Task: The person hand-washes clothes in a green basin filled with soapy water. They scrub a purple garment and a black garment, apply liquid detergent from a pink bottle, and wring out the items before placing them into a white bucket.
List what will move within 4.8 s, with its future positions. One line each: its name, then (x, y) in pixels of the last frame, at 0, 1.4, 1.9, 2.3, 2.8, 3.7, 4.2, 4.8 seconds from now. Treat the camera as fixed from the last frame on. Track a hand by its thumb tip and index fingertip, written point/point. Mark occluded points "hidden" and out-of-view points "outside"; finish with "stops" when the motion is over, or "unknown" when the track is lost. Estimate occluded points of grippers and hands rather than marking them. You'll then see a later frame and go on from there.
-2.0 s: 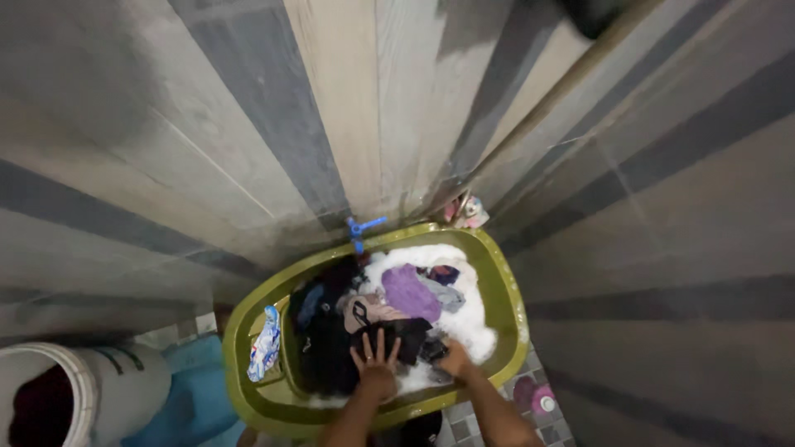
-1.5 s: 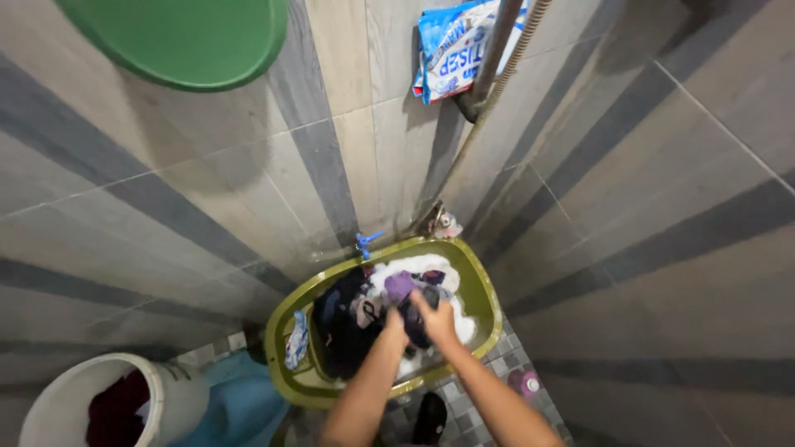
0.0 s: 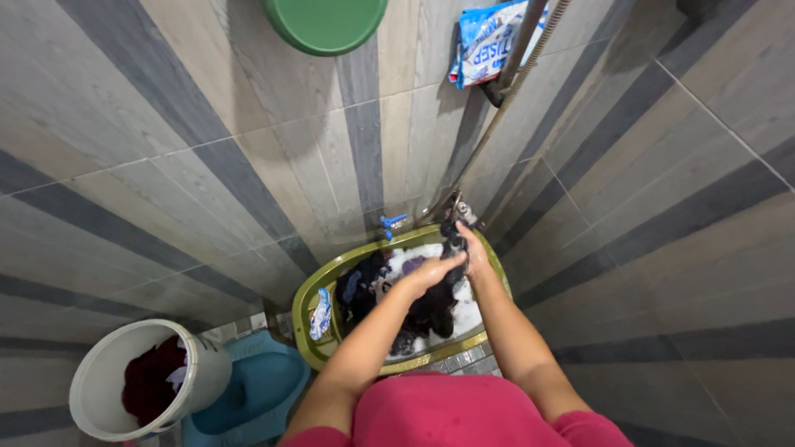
black garment: (440, 288) (420, 295) (475, 267) (464, 266) (439, 273) (371, 307) (243, 387) (130, 433)
left hand: (461, 254)/(462, 259) (415, 248)/(436, 258) (455, 257)/(476, 260) (476, 295)/(477, 272) (459, 293)/(441, 282) (320, 301)/(333, 300) (207, 419)/(242, 384) outside
right hand: (459, 217)/(446, 224) (423, 307)/(414, 283) (502, 229)/(475, 220) (456, 224)/(452, 230) (434, 237)/(439, 232) (395, 280)/(389, 267) (224, 400)/(192, 395) outside/(66, 441)

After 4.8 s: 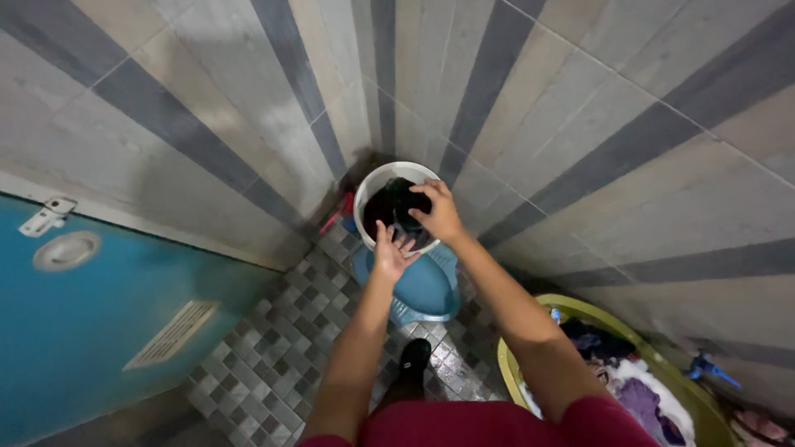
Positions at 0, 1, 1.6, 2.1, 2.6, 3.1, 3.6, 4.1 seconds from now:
black garment: (400, 209) (414, 187) stops
purple garment: (640, 404) (640, 404) (640, 404) (647, 385) (668, 399) (754, 444) outside (740, 404)
left hand: (377, 223)/(393, 224) (522, 323)/(516, 330) (563, 381)/(553, 380) (560, 386)/(553, 390) (587, 397)/(581, 391) (639, 392)/(660, 385) (730, 368)/(751, 365) outside
right hand: (412, 212)/(414, 189) (577, 399)/(570, 400) (619, 404)/(626, 402) (613, 384)/(629, 400) (643, 406)/(644, 410) outside outside (768, 416)/(785, 405)

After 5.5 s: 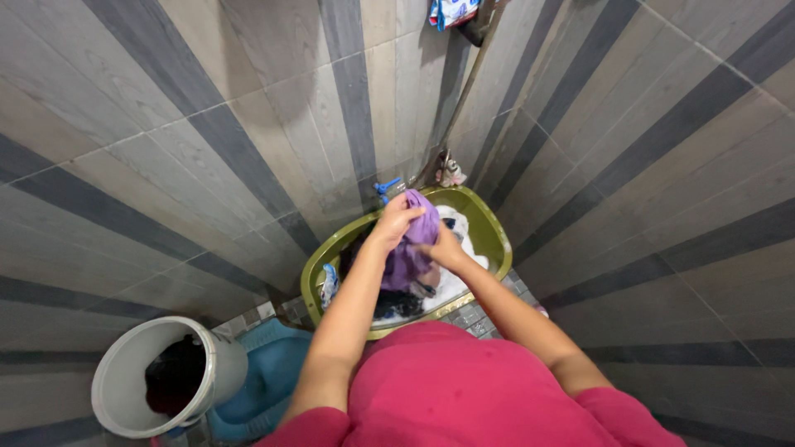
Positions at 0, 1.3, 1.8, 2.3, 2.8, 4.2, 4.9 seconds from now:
purple garment: (414, 240) (440, 230) (473, 235) (444, 287) (451, 285) (474, 194) (419, 264)
left hand: (422, 208)/(423, 198) (371, 226)/(378, 218) (426, 237)/(438, 230) (439, 311)/(438, 304) (448, 305)/(451, 291) (459, 198)/(459, 177) (422, 257)/(434, 268)
right hand: (414, 250)/(423, 213) (498, 182)/(484, 170) (513, 206)/(516, 173) (467, 303)/(466, 287) (440, 320)/(440, 316) (470, 228)/(476, 174) (428, 248)/(429, 255)

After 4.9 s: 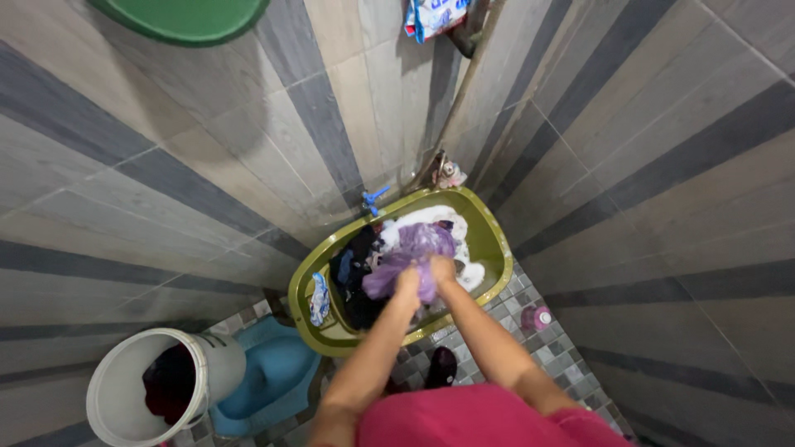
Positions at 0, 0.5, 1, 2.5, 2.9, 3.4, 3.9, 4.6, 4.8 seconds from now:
purple garment: (412, 261) (427, 265) (433, 226) (421, 232) (442, 225) (416, 269) (424, 246) (435, 246) (460, 249)
left hand: (416, 253)/(429, 263) (400, 220)/(430, 239) (444, 191)/(450, 193) (400, 183)/(424, 188) (437, 201)/(447, 198) (397, 223)/(424, 231) (429, 224)/(426, 230) (424, 202)/(436, 211) (459, 219)/(463, 225)
right hand: (422, 245)/(423, 251) (415, 239)/(415, 235) (453, 177)/(432, 181) (405, 220)/(407, 217) (468, 169)/(442, 173) (392, 235)/(397, 232) (424, 205)/(413, 221) (438, 205)/(438, 206) (466, 201)/(451, 203)

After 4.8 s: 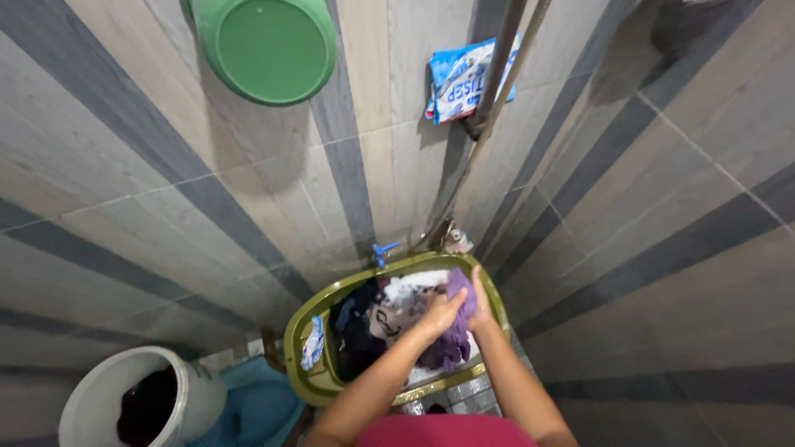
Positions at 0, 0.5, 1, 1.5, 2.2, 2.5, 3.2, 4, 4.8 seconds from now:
purple garment: (457, 317) (431, 329) (437, 330) (444, 307) (410, 321) (436, 319) (437, 307) (431, 347) (439, 321)
left hand: (458, 288)/(461, 294) (416, 299)/(435, 305) (428, 301)/(443, 314) (439, 286)/(448, 286) (414, 288)/(435, 296) (424, 295)/(430, 304) (422, 267)/(441, 277) (435, 299)/(449, 316) (426, 290)/(447, 312)
right hand: (466, 271)/(452, 271) (404, 311)/(410, 317) (429, 302)/(426, 297) (456, 275)/(456, 276) (400, 322)/(409, 315) (437, 291)/(434, 295) (427, 300)/(428, 303) (433, 287)/(437, 283) (439, 289)/(436, 288)

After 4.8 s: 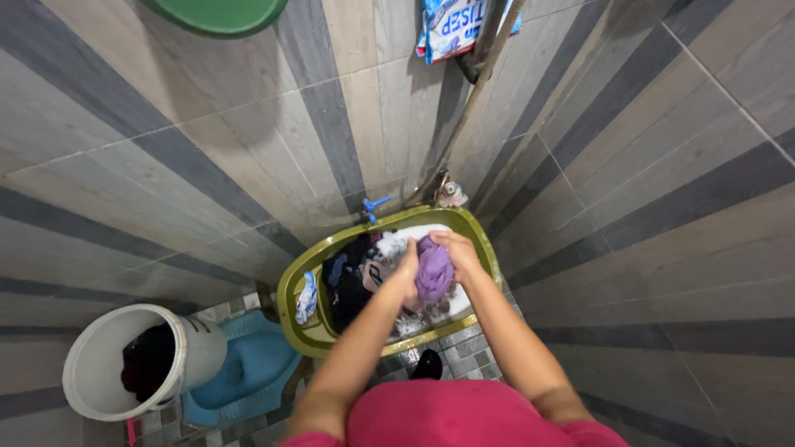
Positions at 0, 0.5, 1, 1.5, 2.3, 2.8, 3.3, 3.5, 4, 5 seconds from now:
purple garment: (432, 269) (448, 245) (439, 261) (434, 284) (406, 303) (412, 291) (413, 272) (428, 258) (441, 256) (427, 270)
left hand: (419, 239)/(441, 260) (446, 214)/(454, 222) (452, 274)/(445, 270) (403, 292)/(408, 270) (415, 325)/(414, 290) (409, 304)/(405, 280) (407, 240)/(418, 240) (415, 236)/(424, 236) (419, 228)/(440, 242) (437, 254)/(451, 257)
right hand: (432, 238)/(430, 237) (462, 198)/(461, 212) (436, 230)/(444, 230) (460, 271)/(463, 262) (421, 325)/(435, 309) (439, 301)/(440, 285) (410, 269)/(416, 252) (430, 240)/(433, 238) (438, 221)/(431, 215) (430, 245)/(430, 254)

